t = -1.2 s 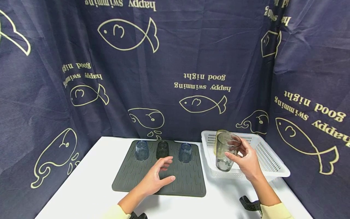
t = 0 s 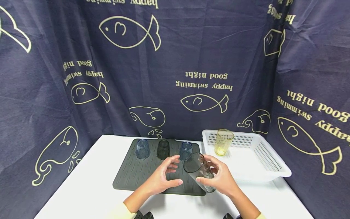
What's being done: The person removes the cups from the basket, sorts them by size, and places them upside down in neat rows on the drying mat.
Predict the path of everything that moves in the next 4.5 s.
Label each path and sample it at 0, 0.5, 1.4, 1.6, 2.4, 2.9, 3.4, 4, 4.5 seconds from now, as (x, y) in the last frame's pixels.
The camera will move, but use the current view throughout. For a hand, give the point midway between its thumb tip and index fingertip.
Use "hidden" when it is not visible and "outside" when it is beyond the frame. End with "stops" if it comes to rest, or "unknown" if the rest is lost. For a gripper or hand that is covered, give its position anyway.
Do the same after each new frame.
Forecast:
tall gray glass cup: (200, 172) (195, 174) (189, 177) (187, 177) (184, 178) (175, 172) (169, 168) (166, 163) (163, 160)
left hand: (181, 169) (185, 172) (184, 175) (179, 175) (169, 175) (154, 173) (134, 175) (126, 176) (125, 176)
right hand: (199, 168) (194, 175) (193, 176) (198, 175) (196, 177) (187, 171) (179, 167) (176, 161) (172, 157)

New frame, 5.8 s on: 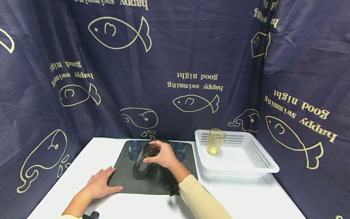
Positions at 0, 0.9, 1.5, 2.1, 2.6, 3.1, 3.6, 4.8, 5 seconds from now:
right hand: (146, 153) (140, 153) (140, 154) (141, 160) (150, 164) (159, 167) (173, 170) (210, 157) (214, 154)

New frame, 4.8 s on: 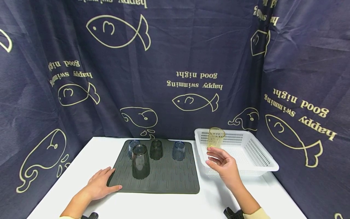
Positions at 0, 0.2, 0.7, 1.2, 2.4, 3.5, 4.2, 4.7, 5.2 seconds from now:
right hand: (210, 156) (214, 153) (220, 143) (225, 132) (222, 133) (217, 138) (221, 134) (222, 130) (221, 135)

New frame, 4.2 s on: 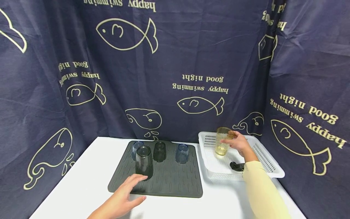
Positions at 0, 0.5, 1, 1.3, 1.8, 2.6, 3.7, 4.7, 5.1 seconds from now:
tall yellow glass cup: (223, 141) (224, 138) (222, 145) (220, 149) (214, 156) (202, 176) (190, 183) (191, 184) (188, 183)
left hand: (147, 189) (156, 182) (161, 177) (165, 176) (170, 174) (179, 175) (186, 181) (179, 182) (173, 181)
right hand: (226, 137) (226, 133) (225, 139) (224, 144) (218, 152) (203, 171) (190, 185) (196, 182) (199, 182)

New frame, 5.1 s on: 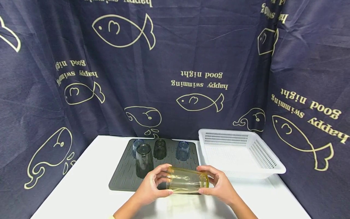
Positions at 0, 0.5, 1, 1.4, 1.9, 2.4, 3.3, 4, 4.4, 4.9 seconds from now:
tall yellow glass cup: (188, 181) (186, 181) (184, 178) (183, 171) (181, 165) (180, 162) (179, 159) (178, 158) (177, 158) (175, 159)
left hand: (173, 179) (169, 180) (166, 176) (156, 175) (138, 180) (126, 176) (121, 177) stops
right hand: (199, 180) (198, 182) (196, 180) (194, 173) (193, 166) (191, 161) (187, 156) (184, 152) (181, 151) (177, 151)

